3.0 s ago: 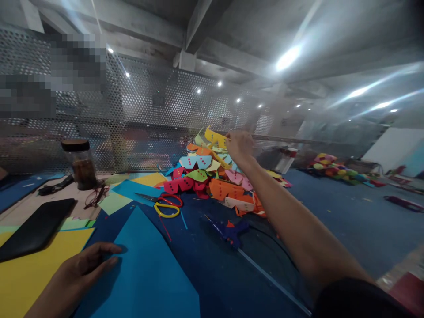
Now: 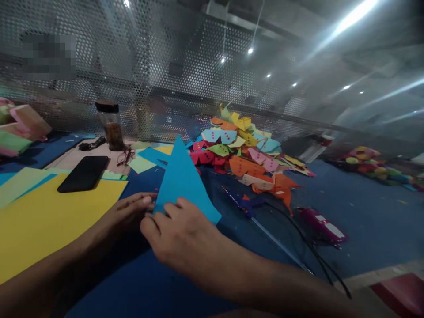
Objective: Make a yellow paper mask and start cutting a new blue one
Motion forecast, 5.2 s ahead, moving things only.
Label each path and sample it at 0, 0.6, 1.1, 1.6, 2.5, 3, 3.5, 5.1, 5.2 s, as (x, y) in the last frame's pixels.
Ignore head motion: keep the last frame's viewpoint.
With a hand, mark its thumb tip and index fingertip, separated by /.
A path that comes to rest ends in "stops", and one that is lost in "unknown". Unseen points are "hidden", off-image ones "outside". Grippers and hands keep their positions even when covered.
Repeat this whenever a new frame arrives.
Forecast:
blue paper sheet: (180, 194) (171, 221) (159, 226) (160, 227) (161, 239) (160, 238) (168, 222) (175, 207) (175, 206)
left hand: (154, 196)/(160, 196) (153, 202)/(150, 187) unknown
right hand: (158, 229)/(150, 225) (210, 199)/(196, 196) (198, 240)/(188, 205) (205, 233)/(189, 218) (206, 250)/(185, 241) (207, 247)/(186, 243) (205, 242)/(188, 230) (201, 215)/(204, 220) (200, 215)/(205, 222)

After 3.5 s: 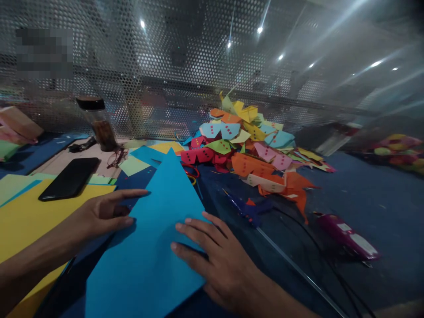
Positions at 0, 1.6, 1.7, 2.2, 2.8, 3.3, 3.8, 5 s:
blue paper sheet: (154, 237) (165, 215) (165, 214) (164, 210) (163, 209) (163, 210) (163, 211) (167, 213)
left hand: (138, 219)/(146, 195) (127, 225)/(122, 223) (128, 224)/(122, 222) (127, 218)/(114, 222) (128, 221)/(122, 216) (128, 221)/(116, 226) (128, 223)/(124, 210) (128, 224)/(133, 205)
right hand: (194, 265)/(174, 249) (194, 227)/(199, 231) (193, 227)/(200, 233) (194, 224)/(205, 235) (195, 220)/(205, 230) (195, 222)/(205, 229) (197, 219)/(206, 227) (198, 218)/(207, 228)

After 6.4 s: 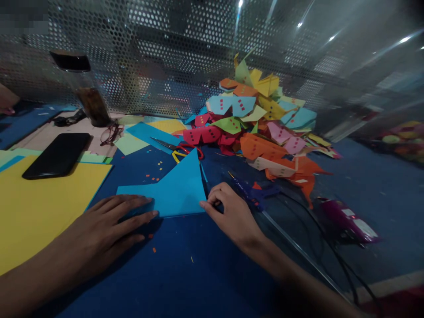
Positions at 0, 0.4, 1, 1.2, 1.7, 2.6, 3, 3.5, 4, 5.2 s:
left hand: (142, 233)/(159, 214) (146, 240)/(163, 215) (148, 242)/(164, 217) (148, 245)/(163, 217) (147, 246)/(164, 216) (156, 248)/(170, 217) (158, 248)/(171, 217) stops
right hand: (203, 201)/(212, 209) (203, 202)/(212, 209) (206, 202)/(213, 209) (206, 203)/(212, 208) (206, 203)/(212, 207) (205, 202)/(212, 207) (206, 202)/(211, 206) (205, 202)/(211, 206) (205, 202)/(211, 204) (175, 213)/(176, 210)

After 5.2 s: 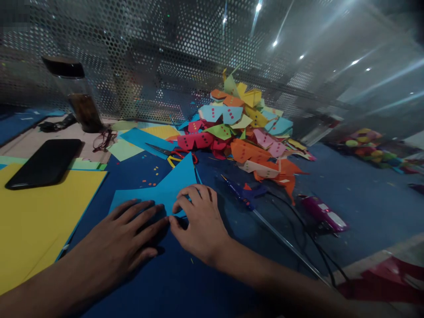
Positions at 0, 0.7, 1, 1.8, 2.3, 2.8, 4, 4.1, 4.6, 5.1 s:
left hand: (159, 251)/(171, 221) (157, 250)/(169, 222) (157, 251)/(169, 223) (157, 251)/(171, 223) (155, 244)/(170, 225) (155, 241)/(166, 225) (128, 242)/(148, 228) (126, 240)/(146, 228) (147, 218)/(138, 221) (139, 217)/(140, 212)
right hand: (173, 216)/(175, 213) (187, 216)/(184, 210) (195, 216)/(190, 208) (211, 214)/(200, 208) (199, 216)/(191, 218) stops

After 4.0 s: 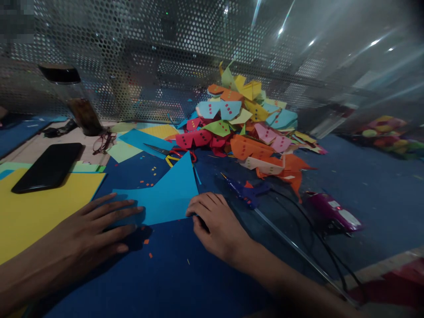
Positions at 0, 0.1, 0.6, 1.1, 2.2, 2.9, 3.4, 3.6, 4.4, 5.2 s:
left hand: (125, 242)/(145, 229) (123, 241)/(142, 228) (143, 218)/(136, 221) (136, 218)/(137, 212) (115, 218)/(133, 198) (103, 218)/(130, 195) (99, 220)/(128, 200) (97, 220)/(128, 202) (133, 233)/(155, 226) (138, 235)/(157, 224)
right hand: (198, 217)/(188, 217) (198, 216)/(188, 217) (197, 216)/(187, 218) (198, 217)/(187, 217) (197, 217)/(188, 218) (198, 217)/(188, 218) (197, 217)/(188, 217) (197, 217)/(188, 217) (164, 216)/(168, 215) (190, 214)/(185, 213)

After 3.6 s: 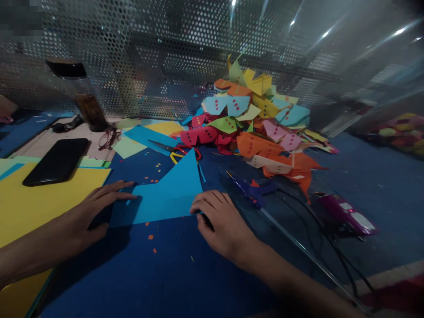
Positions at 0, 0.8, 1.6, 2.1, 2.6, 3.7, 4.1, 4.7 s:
left hand: (103, 215)/(133, 198) (138, 228)/(160, 222) (143, 230)/(161, 221) (143, 230)/(163, 221) (143, 229)/(163, 219) (131, 230)/(154, 224) (117, 232)/(136, 226) (108, 235)/(128, 229)
right hand: (202, 214)/(192, 215) (168, 213)/(173, 212) (194, 212)/(189, 210) (210, 211)/(202, 209) (215, 209)/(202, 209) (211, 209)/(201, 211) stops

